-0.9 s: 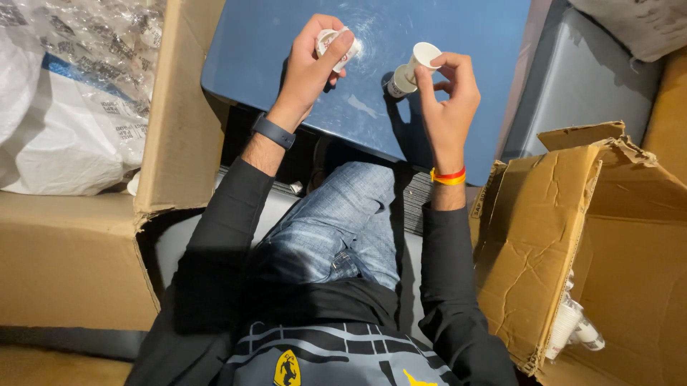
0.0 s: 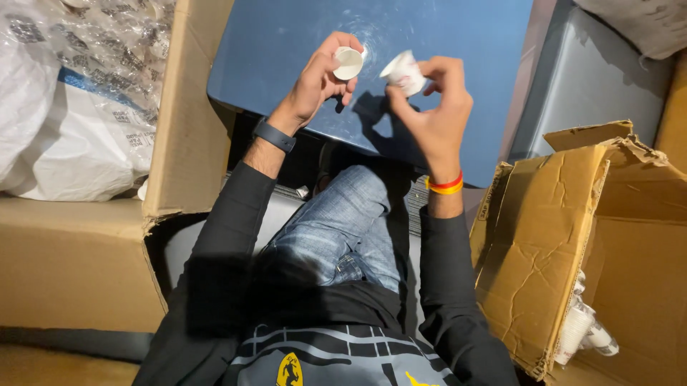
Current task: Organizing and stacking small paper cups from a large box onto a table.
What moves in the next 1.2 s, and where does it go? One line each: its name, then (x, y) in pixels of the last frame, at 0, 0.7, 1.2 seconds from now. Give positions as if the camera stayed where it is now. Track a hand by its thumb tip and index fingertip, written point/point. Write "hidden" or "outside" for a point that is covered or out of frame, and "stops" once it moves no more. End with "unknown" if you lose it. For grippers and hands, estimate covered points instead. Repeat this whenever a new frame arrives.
small white paper cup: (404, 73) (420, 71) (409, 79)
small white paper cup: (347, 63) (359, 65) (387, 88)
left hand: (340, 55)/(359, 55) (361, 86)/(370, 49) (378, 104)/(386, 75)
right hand: (391, 90)/(417, 68) (402, 83)/(430, 67) (379, 105)/(389, 96)

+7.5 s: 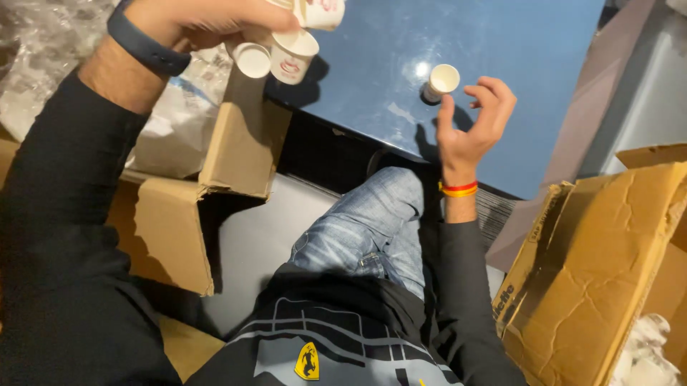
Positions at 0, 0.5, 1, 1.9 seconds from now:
bunch of white paper cups: (295, 24) (387, 66) (378, 70) (334, 68)
small white paper cup: (292, 57) (392, 103) (402, 110) (449, 76)
left hand: (302, 34)/(309, 25) (393, 78)/(409, 64) (379, 93)/(392, 60) (356, 69)/(339, 58)
right hand: (442, 97)/(464, 86) (369, 95)/(418, 62) (390, 96)/(410, 86) (438, 88)/(445, 82)

